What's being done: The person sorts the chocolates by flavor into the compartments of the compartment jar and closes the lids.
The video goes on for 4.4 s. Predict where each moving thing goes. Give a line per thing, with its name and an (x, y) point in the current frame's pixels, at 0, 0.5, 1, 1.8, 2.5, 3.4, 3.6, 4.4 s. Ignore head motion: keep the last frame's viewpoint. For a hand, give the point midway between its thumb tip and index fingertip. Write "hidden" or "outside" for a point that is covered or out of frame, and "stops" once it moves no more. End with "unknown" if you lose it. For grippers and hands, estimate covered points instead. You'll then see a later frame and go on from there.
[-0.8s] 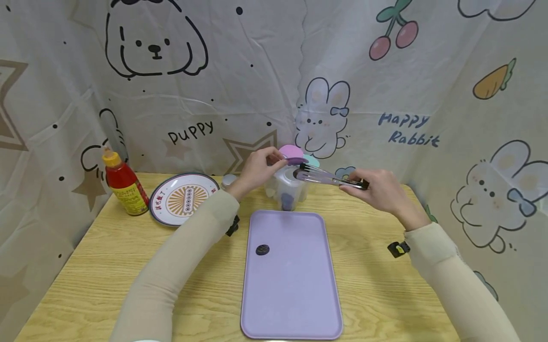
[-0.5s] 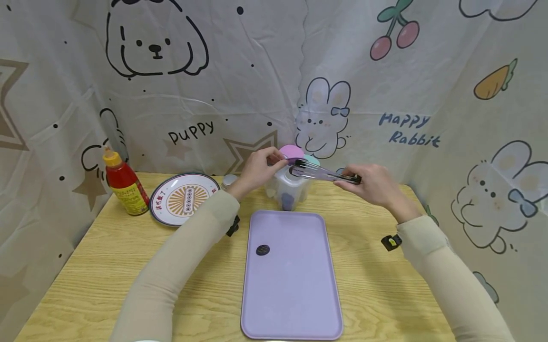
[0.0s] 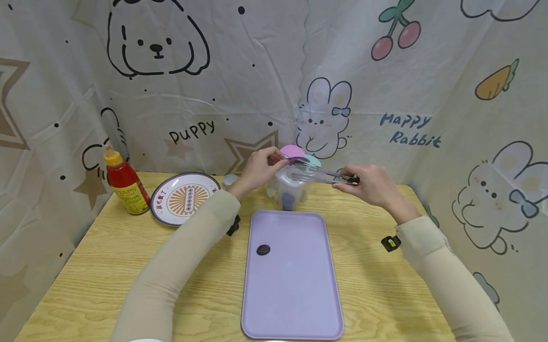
metal tongs with black handle: (324, 174) (334, 190) (321, 222) (290, 242) (299, 240) (329, 182) (324, 175) (336, 180)
dark round chocolate: (264, 250) (264, 250) (264, 250) (264, 250) (274, 238) (301, 173) (299, 166) hidden
right hand: (336, 183) (344, 199) (331, 226) (303, 244) (314, 243) (340, 190) (337, 185) (347, 189)

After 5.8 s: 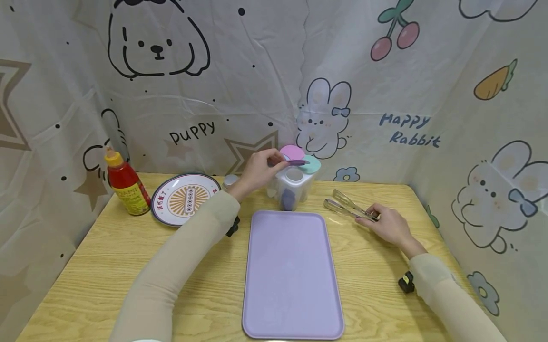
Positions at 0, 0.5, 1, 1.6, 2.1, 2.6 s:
left hand: (285, 164) (285, 163) (285, 165) (285, 166) (285, 170) (288, 176)
right hand: (358, 217) (356, 219) (351, 197) (312, 172) (300, 172) (296, 179)

